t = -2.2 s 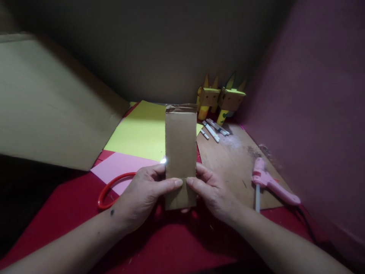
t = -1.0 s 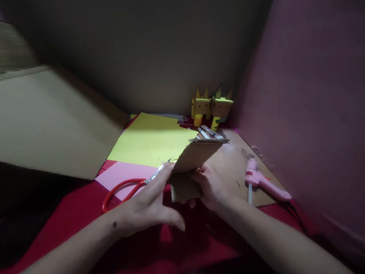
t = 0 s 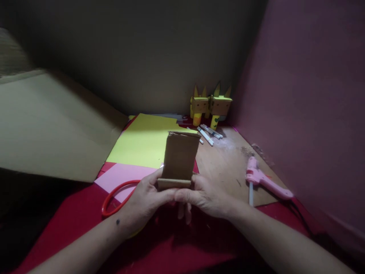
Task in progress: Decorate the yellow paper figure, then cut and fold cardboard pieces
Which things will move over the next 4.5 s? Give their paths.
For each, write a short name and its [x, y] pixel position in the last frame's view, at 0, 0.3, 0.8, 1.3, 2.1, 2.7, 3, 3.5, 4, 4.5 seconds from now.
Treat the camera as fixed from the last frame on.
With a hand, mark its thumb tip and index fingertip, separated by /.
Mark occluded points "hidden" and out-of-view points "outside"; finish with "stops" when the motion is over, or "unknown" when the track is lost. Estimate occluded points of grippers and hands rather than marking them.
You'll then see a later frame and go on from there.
folded brown cardboard strip: [179, 161] [177, 169] [165, 171] [179, 167] [160, 175] [161, 174] [158, 176] [167, 176] [176, 175] [173, 177]
left hand: [184, 192]/[186, 183] [188, 194]/[186, 190] [172, 177]/[173, 190] [179, 177]/[182, 187] [174, 181]/[184, 195] [173, 180]/[180, 190] [174, 184]/[176, 185] [176, 187]/[180, 175] [177, 189]/[183, 177] [176, 188]/[181, 178]
right hand: [170, 197]/[170, 200] [170, 189]/[173, 194] [163, 197]/[167, 212] [179, 172]/[170, 190] [165, 199]/[176, 217] [167, 195]/[175, 212] [165, 195]/[173, 203] [173, 188]/[179, 191] [181, 179]/[185, 191] [174, 186]/[173, 187]

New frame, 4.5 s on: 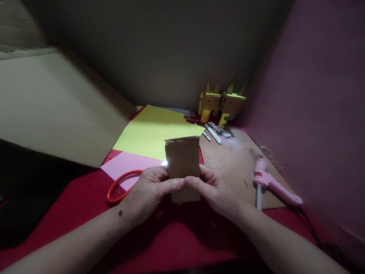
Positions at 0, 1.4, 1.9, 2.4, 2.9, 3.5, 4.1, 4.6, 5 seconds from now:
folded brown cardboard strip: [184, 169] [180, 158] [176, 160] [168, 157] [166, 161] [173, 158] [181, 164] [182, 161] [182, 158]
left hand: [187, 181]/[191, 171] [188, 177]/[185, 176] [182, 164]/[188, 179] [164, 149]/[162, 166] [154, 142]/[153, 157] [175, 163]/[174, 172] [172, 170]/[175, 176] [174, 169]/[183, 169] [177, 170]/[185, 166]
right hand: [185, 179]/[182, 179] [180, 194]/[183, 174] [176, 200]/[181, 175] [188, 181]/[189, 160] [188, 204]/[198, 197] [190, 200]/[200, 195] [187, 197]/[195, 192] [188, 196]/[187, 180] [188, 200]/[193, 186]

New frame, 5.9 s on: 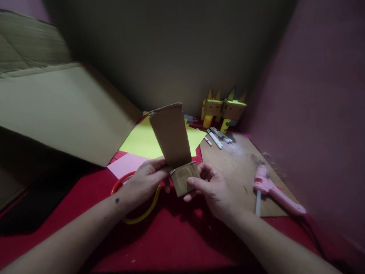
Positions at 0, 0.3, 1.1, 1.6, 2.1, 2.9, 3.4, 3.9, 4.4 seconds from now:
folded brown cardboard strip: [178, 152] [178, 155] [176, 157] [178, 158] [188, 156] [183, 157] [180, 160] [178, 167] [184, 171]
left hand: [179, 170]/[184, 167] [181, 172]/[187, 171] [185, 175]/[188, 180] [181, 174]/[186, 177] [188, 180]/[192, 167] [188, 182]/[191, 167] [174, 160]/[185, 166] [174, 161]/[172, 171] [179, 167]/[180, 172]
right hand: [188, 179]/[198, 176] [189, 182]/[195, 162] [191, 182]/[191, 163] [184, 185]/[185, 179] [185, 182]/[198, 175] [187, 184]/[188, 163] [183, 191]/[183, 166] [195, 177]/[200, 176] [187, 183]/[183, 169]

